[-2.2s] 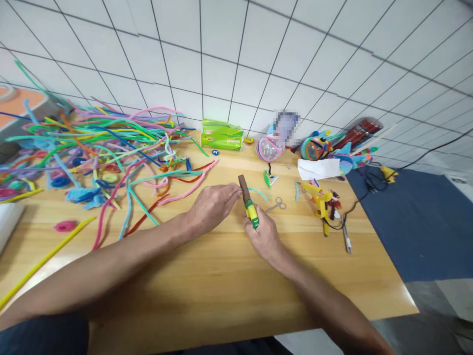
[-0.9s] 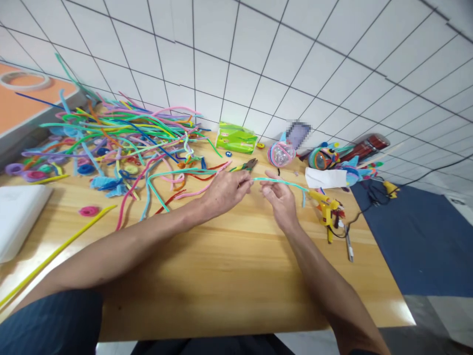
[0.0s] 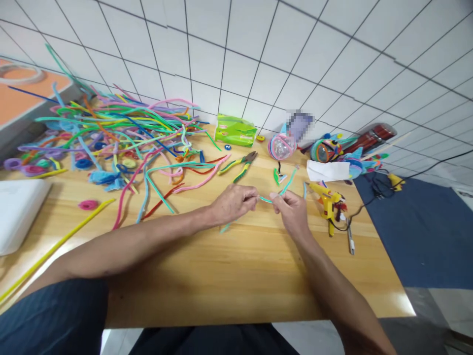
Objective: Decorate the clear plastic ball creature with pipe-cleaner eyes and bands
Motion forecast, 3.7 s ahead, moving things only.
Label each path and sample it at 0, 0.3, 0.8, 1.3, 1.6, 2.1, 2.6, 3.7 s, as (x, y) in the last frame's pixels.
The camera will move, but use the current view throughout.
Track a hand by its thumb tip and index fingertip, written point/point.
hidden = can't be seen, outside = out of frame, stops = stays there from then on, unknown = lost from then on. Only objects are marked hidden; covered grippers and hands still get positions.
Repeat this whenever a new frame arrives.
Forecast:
long teal pipe cleaner piece: (225, 227) (221, 236) (255, 199) (264, 215) (262, 220) (263, 210) stops
short teal pipe cleaner piece: (282, 191) (263, 175) (244, 154) stops
left hand: (256, 203)/(254, 213) (262, 216)/(259, 225) (253, 179)/(249, 185) (263, 188)/(253, 191) (262, 189)/(249, 193) (263, 196)/(254, 201) (266, 201)/(255, 205) (262, 196)/(252, 201)
right hand: (267, 189)/(275, 206) (253, 175)/(269, 190) (254, 186)/(252, 195) (260, 204)/(252, 214) (256, 207)/(249, 218) (263, 205)/(255, 212) (259, 208)/(255, 214) (263, 208)/(259, 210)

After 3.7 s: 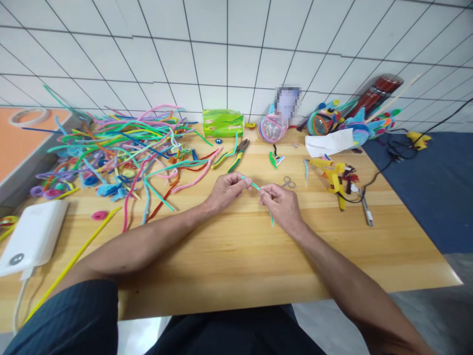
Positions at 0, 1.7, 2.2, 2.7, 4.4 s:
long teal pipe cleaner piece: (261, 191) (255, 201) stops
clear plastic ball creature with pink bands: (273, 127) hidden (268, 133) hidden (244, 180)
yellow hot glue gun: (332, 175) (332, 175) (332, 175) (332, 175) (315, 181)
left hand: (255, 179)/(249, 187) (247, 172)/(244, 185) (248, 175)/(245, 186) (249, 173)/(241, 160) (256, 199)/(246, 162)

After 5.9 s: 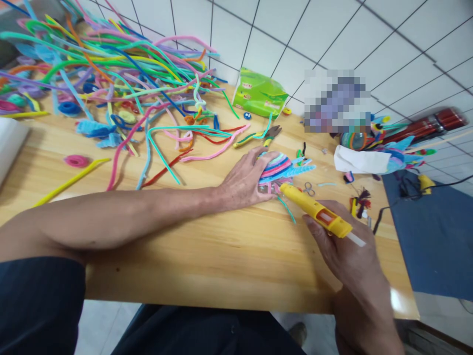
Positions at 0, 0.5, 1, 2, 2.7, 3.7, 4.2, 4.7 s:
yellow hot glue gun: (316, 210) (316, 210) (312, 211) (311, 211) (315, 211) (404, 217) (363, 183) (357, 181)
right hand: (309, 216)/(305, 209) (307, 216)/(305, 209) (304, 216)/(304, 209) (304, 216)/(303, 208) (307, 215)/(305, 208) (359, 212)/(360, 206) (346, 181)/(344, 184) (349, 195)/(352, 193)

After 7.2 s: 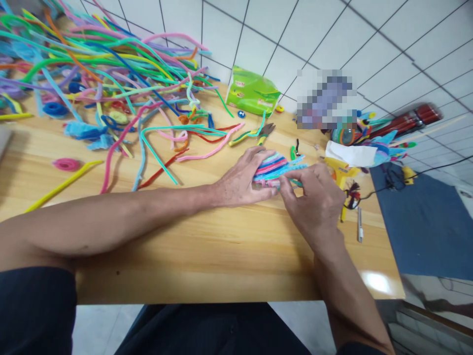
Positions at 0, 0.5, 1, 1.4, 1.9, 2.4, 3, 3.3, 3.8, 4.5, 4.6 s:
long teal pipe cleaner piece: (280, 178) (284, 178) (290, 174) (290, 173) (287, 174) (285, 173) (278, 171) stops
left hand: (274, 193)/(278, 154) (272, 181)/(279, 156) (268, 180)/(279, 155) (270, 181)/(281, 156) (273, 182)/(279, 156) (267, 177)/(272, 154) (274, 173)/(266, 154) (271, 174)/(265, 155) (274, 175)/(271, 158) (266, 164)/(272, 155) (263, 159)/(272, 154)
right hand: (285, 175)/(283, 181) (286, 176)/(285, 177) (292, 172)/(294, 177) (289, 173)/(291, 175) (288, 173)/(289, 176) (287, 172)/(287, 173) (286, 173)/(285, 176) (291, 172)/(287, 175) (289, 179)/(279, 175) stops

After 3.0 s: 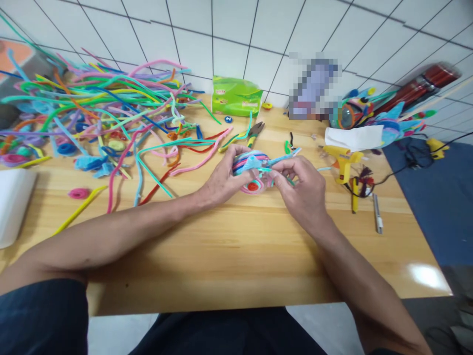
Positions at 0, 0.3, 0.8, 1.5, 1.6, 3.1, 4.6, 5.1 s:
long teal pipe cleaner piece: (266, 171) (268, 170) (268, 169) (266, 169) (266, 168) (281, 165) (279, 173) (277, 174)
clear plastic ball creature with pink bands: (253, 173) (256, 174) (257, 176) (256, 176) (257, 175) (265, 173) (268, 176) (267, 178)
left hand: (260, 173)/(251, 155) (257, 174)/(251, 156) (259, 175)/(258, 158) (249, 165)/(259, 155) (245, 161)/(259, 154) (252, 172)/(264, 153) (259, 174)/(270, 160) (263, 175)/(269, 160)
right hand: (274, 171)/(272, 174) (279, 169)/(275, 172) (279, 176)/(268, 174) (280, 175)/(270, 173) (280, 175)/(271, 173) (287, 167)/(283, 173) (280, 170)/(285, 177) (279, 171)/(285, 177)

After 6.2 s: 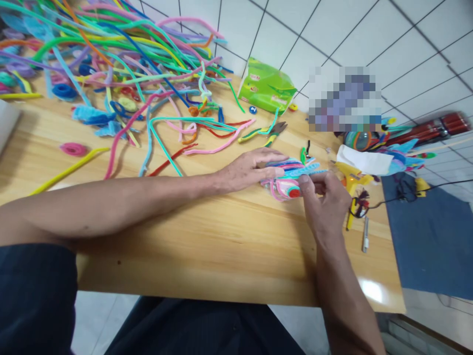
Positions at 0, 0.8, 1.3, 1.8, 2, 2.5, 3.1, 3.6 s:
left hand: (284, 173)/(291, 161) (278, 180)/(294, 162) (278, 183)/(294, 162) (280, 181)/(294, 163) (279, 183)/(294, 162) (278, 180)/(295, 162) (280, 179)/(294, 163) (277, 172)/(280, 158)

